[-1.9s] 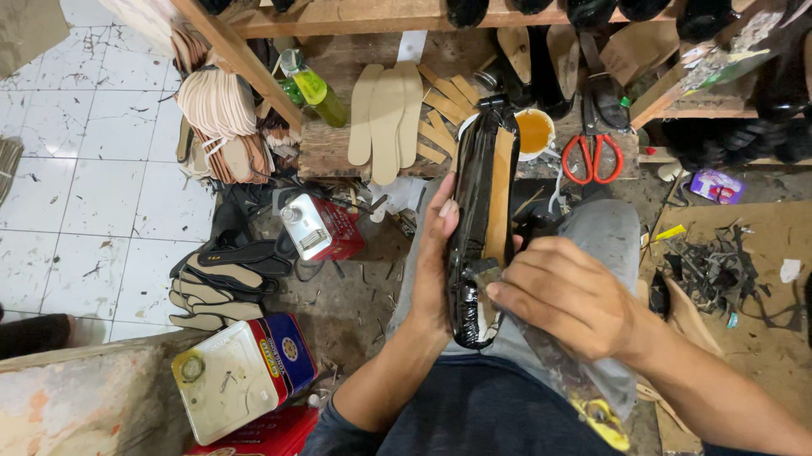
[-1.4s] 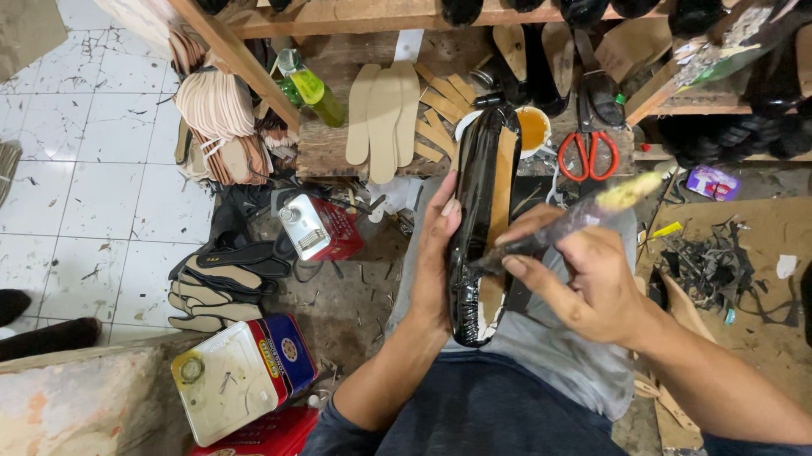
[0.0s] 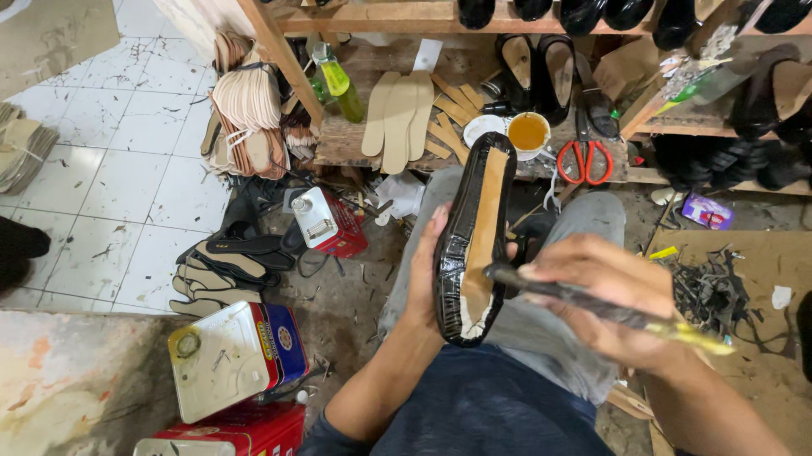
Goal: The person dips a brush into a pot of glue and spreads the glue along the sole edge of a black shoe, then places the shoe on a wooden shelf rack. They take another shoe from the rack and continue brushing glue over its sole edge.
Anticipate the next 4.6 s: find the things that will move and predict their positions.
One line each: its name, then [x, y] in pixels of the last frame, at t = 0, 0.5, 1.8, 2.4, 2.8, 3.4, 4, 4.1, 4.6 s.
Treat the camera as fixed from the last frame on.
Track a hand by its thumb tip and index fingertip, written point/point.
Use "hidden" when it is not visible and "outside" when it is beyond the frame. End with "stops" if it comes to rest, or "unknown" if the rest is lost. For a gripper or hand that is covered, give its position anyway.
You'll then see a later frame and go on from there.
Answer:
glossy black shoe with tan underside: [476, 238] [460, 225] [464, 205] [470, 194] [486, 171] [494, 170] [497, 174] [495, 176] [498, 183]
glue brush with yellow-tipped handle: [604, 309] [657, 161] [542, 140] [573, 128] [580, 180] [571, 183] [560, 235] [559, 249] [557, 235]
left hand: [437, 210]/[474, 200] [421, 206]/[474, 195] [430, 190]/[454, 176] [436, 179]/[460, 166] [452, 163]/[465, 139] [459, 155]/[478, 129] [465, 150]/[493, 125] [464, 154]/[491, 133] [468, 156]/[492, 140]
right hand: [536, 291]/[535, 273] [602, 164]/[606, 159] [536, 150]/[543, 141] [553, 144]/[562, 145] [523, 181]/[530, 159] [517, 187]/[519, 163] [522, 210]/[513, 182] [520, 219]/[509, 188] [514, 220]/[507, 187]

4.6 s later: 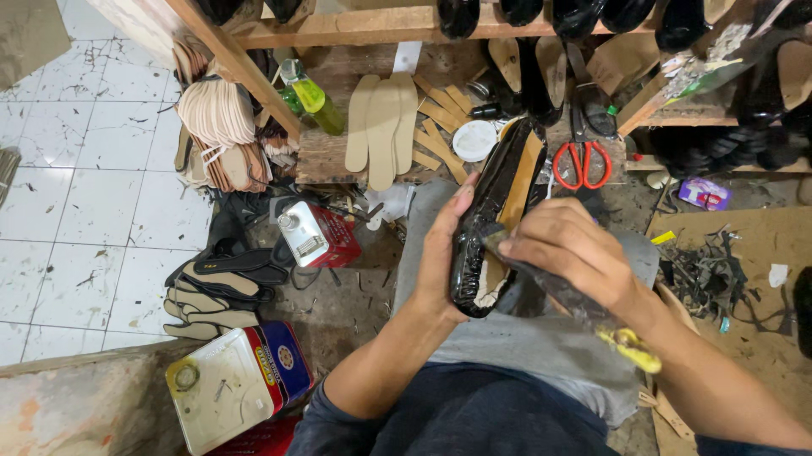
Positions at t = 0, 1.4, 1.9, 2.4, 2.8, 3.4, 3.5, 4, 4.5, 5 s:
glossy black shoe with tan underside: [497, 217] [469, 241] [449, 235] [457, 231] [482, 226] [490, 233] [490, 237] [493, 243] [497, 255] [498, 256]
glue brush with yellow-tipped handle: [570, 299] [600, 247] [531, 198] [585, 220] [608, 303] [616, 325] [622, 304] [608, 339] [606, 339] [597, 347]
left hand: [463, 192]/[487, 168] [435, 213]/[456, 197] [467, 289]/[416, 216] [496, 270]/[427, 214] [514, 275]/[456, 207] [521, 284]/[472, 209] [525, 286]/[476, 210] [525, 296]/[485, 210] [528, 306]/[493, 214] [525, 307]/[494, 214]
right hand: [520, 279]/[511, 245] [527, 271]/[517, 248] [512, 212]/[501, 199] [521, 232]/[523, 211] [511, 267]/[528, 241] [521, 264]/[535, 245] [525, 257]/[536, 240] [535, 299]/[535, 257] [543, 286]/[539, 253] [543, 295]/[536, 266]

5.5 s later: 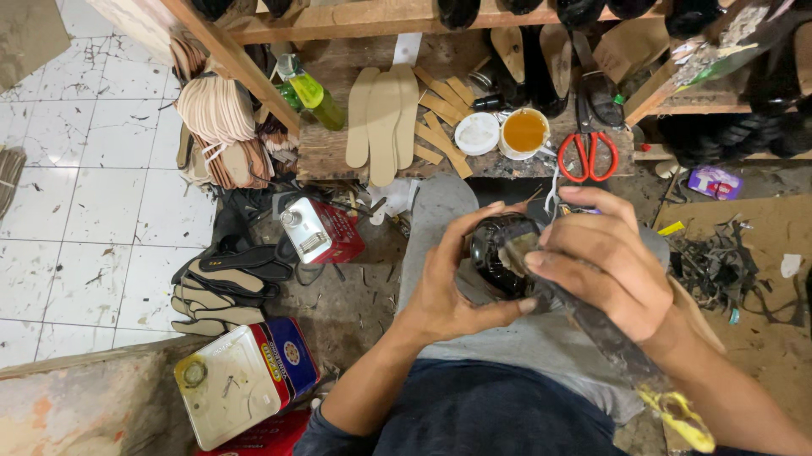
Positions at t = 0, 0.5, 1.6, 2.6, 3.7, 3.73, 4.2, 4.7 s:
glossy black shoe with tan underside: [499, 260] [498, 261] [509, 281] [511, 284] [505, 290] [503, 291] [470, 281] [449, 280]
glue brush with yellow-tipped handle: [606, 339] [613, 346] [578, 350] [626, 190] [599, 318] [593, 322] [656, 114] [538, 123]
left hand: [529, 309]/[496, 211] [528, 309]/[499, 210] [518, 308]/[503, 208] [518, 320]/[515, 218] [493, 315]/[512, 229] [490, 314]/[512, 229] [415, 239]/[484, 202] [408, 261]/[446, 225]
right hand: [542, 291]/[539, 264] [545, 293]/[537, 269] [535, 292]/[527, 270] [562, 246]/[554, 228] [534, 262]/[543, 239] [531, 262]/[541, 240] [580, 139]/[586, 129] [532, 142]/[543, 131]

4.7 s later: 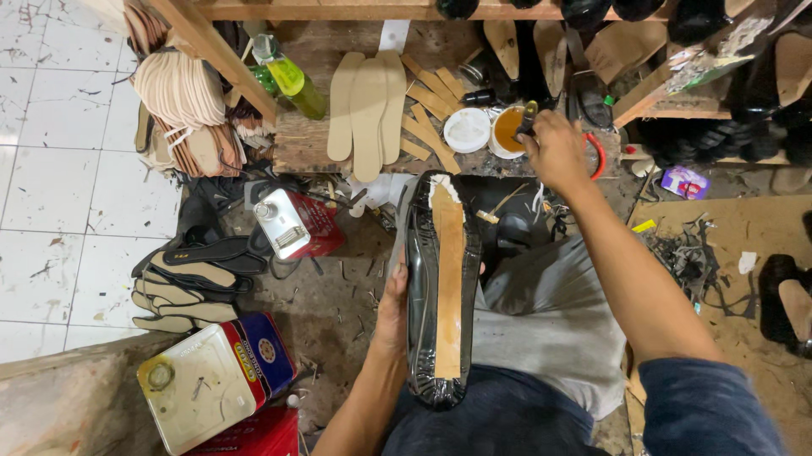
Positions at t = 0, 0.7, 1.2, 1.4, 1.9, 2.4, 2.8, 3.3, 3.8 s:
glossy black shoe with tan underside: [441, 289] [458, 282] [478, 288] [473, 292] [474, 300] [470, 304] [474, 310] [474, 308] [469, 305]
glue brush with yellow-tipped handle: [528, 122] [553, 97] [633, 235] [655, 242] [664, 248] [613, 307] [614, 309] [607, 319] [599, 336]
left hand: [400, 271]/[438, 229] [429, 266]/[433, 217] [455, 291]/[447, 224] [455, 300]/[447, 229] [456, 316]/[452, 243] [447, 307]/[448, 233] [446, 302]/[455, 230] [451, 299]/[456, 227] [444, 285]/[455, 221]
right hand: [521, 141]/[533, 130] [540, 138]/[557, 130] [541, 218]/[557, 199] [545, 225]/[560, 205] [555, 227]/[568, 205] [545, 263]/[543, 243] [547, 267]/[546, 241] [539, 273]/[537, 243] [537, 281]/[530, 256]

